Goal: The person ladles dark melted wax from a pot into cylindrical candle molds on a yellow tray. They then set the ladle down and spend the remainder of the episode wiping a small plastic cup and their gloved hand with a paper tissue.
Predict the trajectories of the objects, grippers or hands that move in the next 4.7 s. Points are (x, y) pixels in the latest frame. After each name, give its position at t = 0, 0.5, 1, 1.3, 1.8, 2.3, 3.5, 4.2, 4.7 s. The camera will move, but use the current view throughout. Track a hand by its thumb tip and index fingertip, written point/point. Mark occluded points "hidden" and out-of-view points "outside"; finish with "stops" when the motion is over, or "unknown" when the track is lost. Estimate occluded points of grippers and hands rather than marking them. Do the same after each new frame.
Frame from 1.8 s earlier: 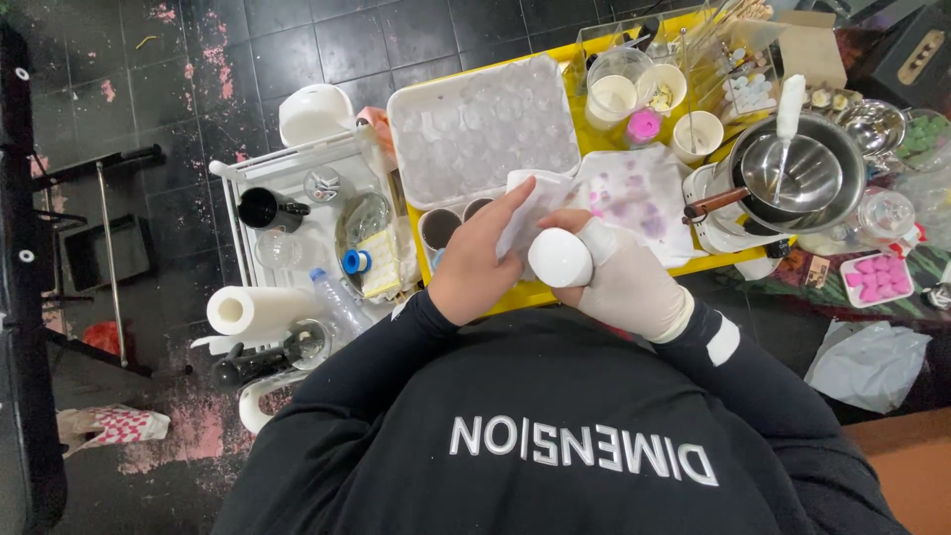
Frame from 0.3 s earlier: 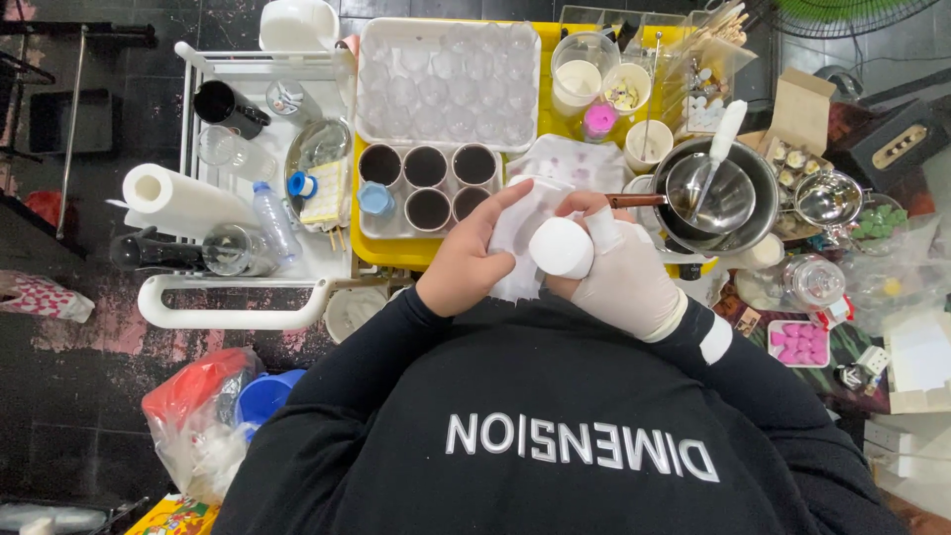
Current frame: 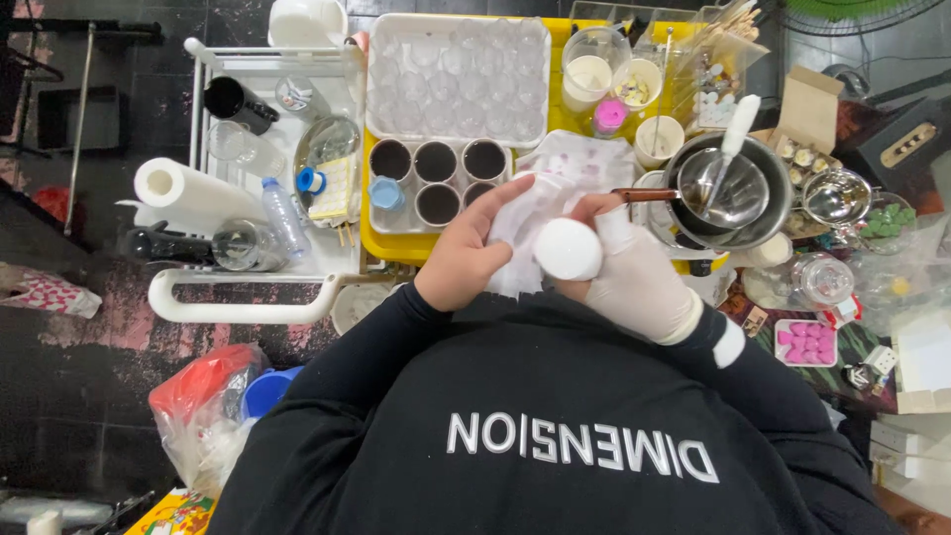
white capped bottle: (566, 250) (412, 237) (250, 257) (283, 252) (298, 240) (315, 226) stops
white paper tissue: (523, 235) (305, 271) (200, 347) (207, 340) (252, 300) (440, 199) (569, 170) (603, 132) (677, 158)
small clear plastic cup: hidden hidden hidden hidden hidden hidden hidden (572, 119) (650, 147)
left hand: (505, 256)/(533, 181) (302, 298)/(276, 217) (201, 374)/(158, 313) (205, 367)/(171, 308) (243, 320)/(219, 255) (426, 222)/(408, 136) (425, 52)/(416, 34) (589, 158)/(586, 85) (642, 179)/(695, 90)
right hand: (553, 271)/(577, 211) (381, 276)/(385, 206) (243, 282)/(231, 243) (277, 273)/(264, 237) (311, 256)/(282, 200) (486, 160)/(416, 170) (596, 145)/(565, 140) (605, 150)/(607, 114) (712, 149)/(661, 122)

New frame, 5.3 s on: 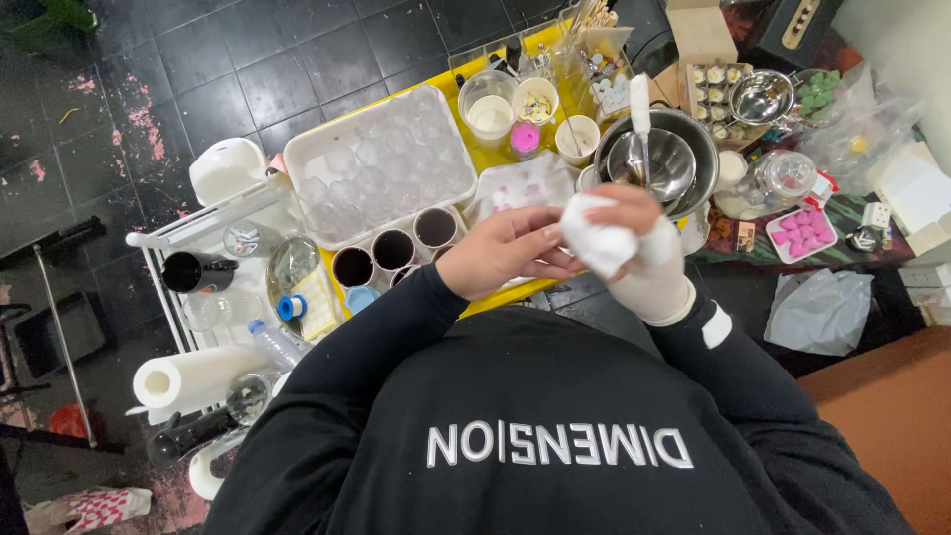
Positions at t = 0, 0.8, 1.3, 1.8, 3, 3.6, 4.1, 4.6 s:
white paper tissue: (597, 235) (598, 235) (644, 180) (559, 243) (596, 211) (572, 195) (598, 213) (613, 226)
small clear plastic cup: (565, 242) (593, 247) (549, 201) hidden (597, 235) (540, 211) (561, 208) (570, 222)
left hand: (551, 231)/(577, 219) (618, 287)/(620, 202) (558, 213)/(546, 149) (547, 209)/(591, 188) (594, 265)/(586, 197) (568, 228)/(554, 180) (575, 238)/(552, 164) (569, 248)/(582, 191)
right hand: (568, 265)/(575, 230) (651, 195)/(598, 176) (637, 187)/(616, 179) (568, 255)/(550, 250) (607, 265)/(593, 196) (580, 241)/(575, 201) (616, 211)/(609, 175) (629, 215)/(608, 182)

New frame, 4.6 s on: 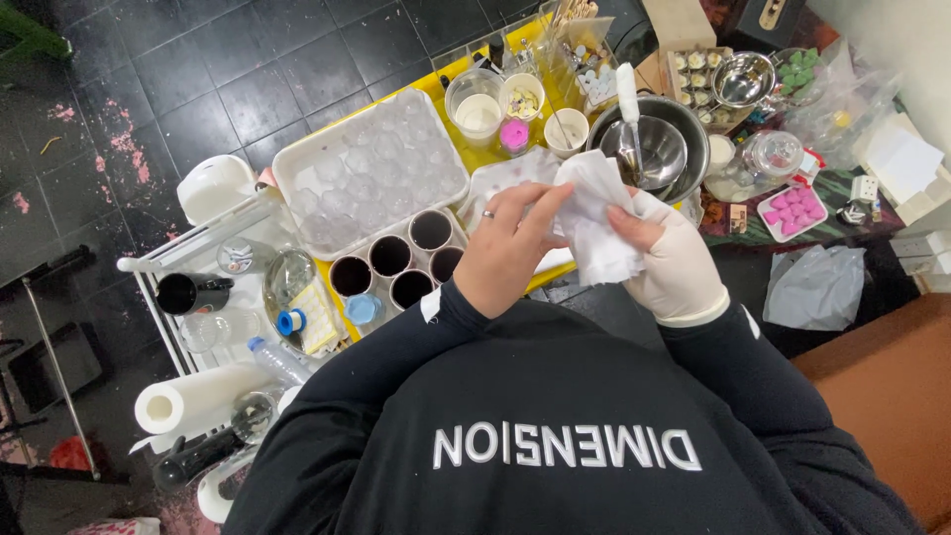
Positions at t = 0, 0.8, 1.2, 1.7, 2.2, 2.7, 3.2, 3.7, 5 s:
white paper tissue: (599, 218) (536, 211) (537, 273) (575, 202) (555, 267) (587, 236) (594, 274) (589, 273) (586, 265)
small clear plastic cup: (556, 217) (542, 218) (536, 219) (551, 225) (527, 216) (574, 240) (562, 237) (314, 177) hidden
left hand: (557, 243)/(565, 185) (539, 213)/(551, 177) (517, 199)/(548, 185) (580, 249)/(556, 160) (557, 242)/(510, 157) (595, 266)/(593, 205) (576, 251)/(574, 203) (348, 176)/(289, 143) (352, 180)/(349, 165)
right hand: (614, 207)/(591, 176) (580, 237)/(550, 188) (570, 283)/(547, 269) (584, 236)/(592, 177) (572, 266)/(562, 226) (626, 205)/(571, 191) (600, 239)/(561, 226) (595, 258)/(568, 245) (591, 248)/(571, 235)

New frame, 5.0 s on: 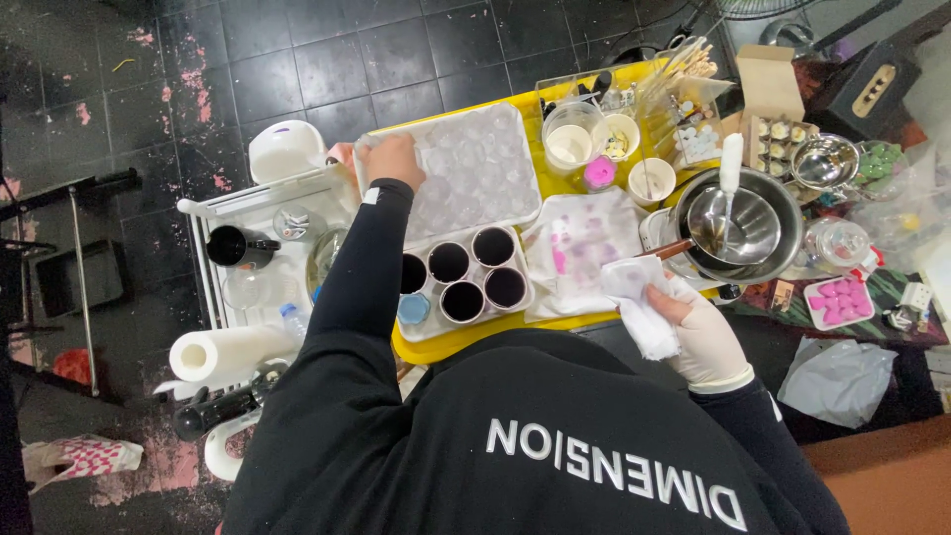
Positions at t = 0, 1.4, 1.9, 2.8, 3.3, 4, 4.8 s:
white paper tissue: (640, 302) (635, 277) (633, 331) (595, 302) (605, 314) (642, 323) (642, 310)
small clear plastic cup: hidden (629, 286) (622, 315) hidden hidden (624, 307) (454, 167)
left hand: (413, 168)/(412, 153) (613, 325)/(638, 269) (628, 332)/(640, 288) (595, 315)/(613, 269) (587, 309)/(607, 280) (616, 337)/(646, 292) (465, 184)/(448, 144)
right hand: (651, 286)/(631, 269) (697, 263)/(609, 240) (664, 259)/(596, 257) (597, 317)/(586, 289) (614, 327)/(602, 323) (672, 318)/(594, 270) (642, 303)/(636, 311)

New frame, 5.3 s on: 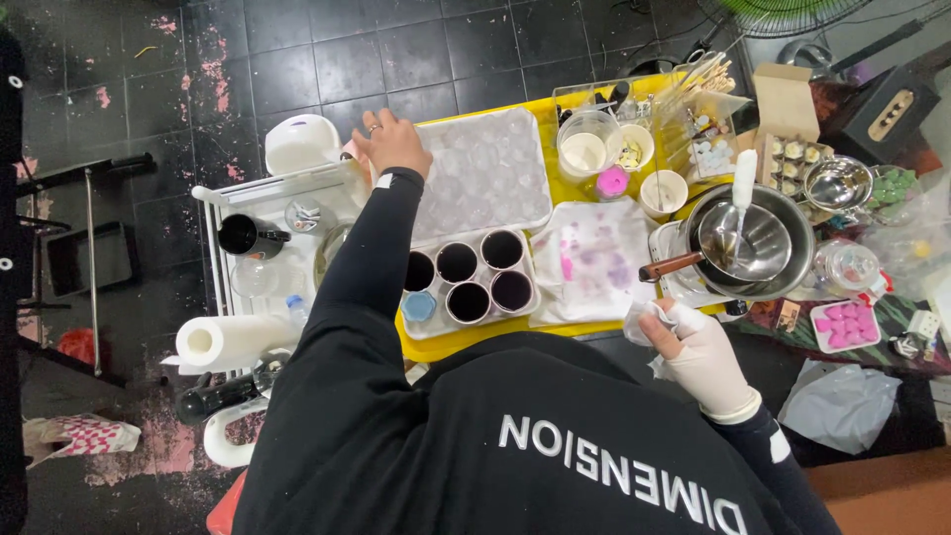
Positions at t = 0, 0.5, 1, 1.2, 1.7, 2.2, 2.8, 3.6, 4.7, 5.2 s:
white paper tissue: (645, 327) (642, 320) (654, 316) (665, 293) (607, 243) (594, 284) (668, 250) (626, 299) (619, 302) (636, 300)
small clear plastic cup: hidden hidden (456, 120) (497, 134) (575, 250) (584, 240) (595, 227) (581, 231) (612, 278) hidden
left hand: (422, 154)/(403, 133) (467, 148)/(457, 125) (461, 140)/(446, 116) (507, 153)/(492, 129) (588, 263)/(594, 217) (571, 246)/(625, 230) (573, 234)/(589, 199) (550, 223)/(588, 173) (611, 291)/(642, 234) (607, 301)/(628, 243)
right hand: (645, 317)/(634, 320) (640, 313)/(630, 313) (649, 314)/(640, 303) (658, 297)/(662, 264) (596, 280)/(608, 223) (600, 299)/(582, 283) (664, 256)/(694, 219) (623, 292)/(613, 271) (638, 256)/(603, 234) (652, 262)/(621, 249)

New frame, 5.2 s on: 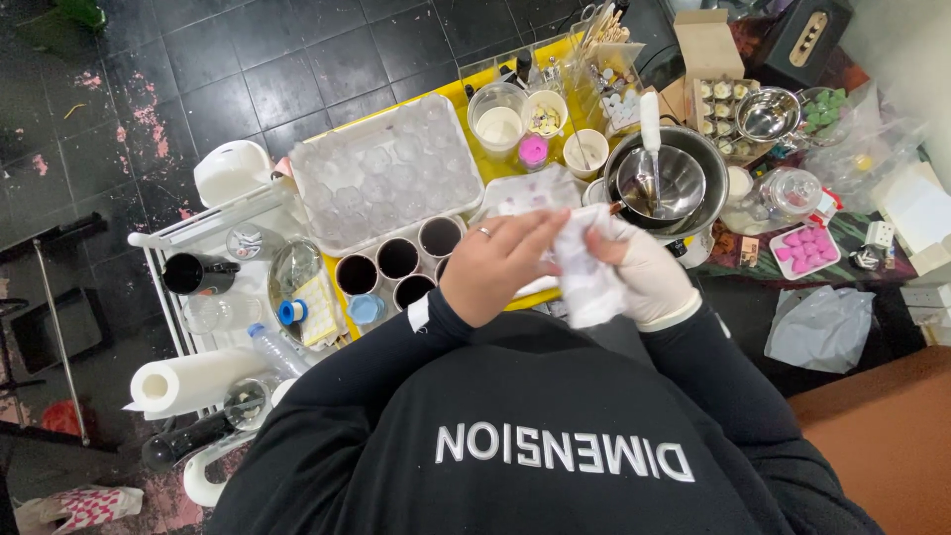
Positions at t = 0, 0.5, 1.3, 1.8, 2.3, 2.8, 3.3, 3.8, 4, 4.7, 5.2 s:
white paper tissue: (588, 267) (570, 282) (605, 215) (549, 250) (605, 228) (571, 284) (615, 268) (599, 275) (599, 278) (581, 281) (576, 281)
small clear plastic cup: hidden hidden (528, 214) (531, 227) (534, 243) (570, 265) (474, 201) (380, 132) (376, 132) hidden hidden
left hand: (558, 274)/(563, 213) (564, 282)/(598, 248) (523, 214)/(524, 187) (487, 201)/(549, 190) (570, 275)/(542, 218) (591, 274)/(588, 218) (497, 219)/(469, 173) (393, 145)/(366, 115) (388, 146)/(363, 117) (402, 108)/(418, 109) (399, 111)/(420, 108)
right hand: (596, 228)/(567, 220) (576, 250)/(549, 240) (619, 206)/(616, 161) (551, 266)/(521, 262) (636, 208)/(626, 171) (596, 235)/(562, 211) (646, 221)/(603, 215) (606, 255)/(589, 236) (605, 256)/(588, 237) (587, 258)/(572, 239) (582, 260)/(565, 243)

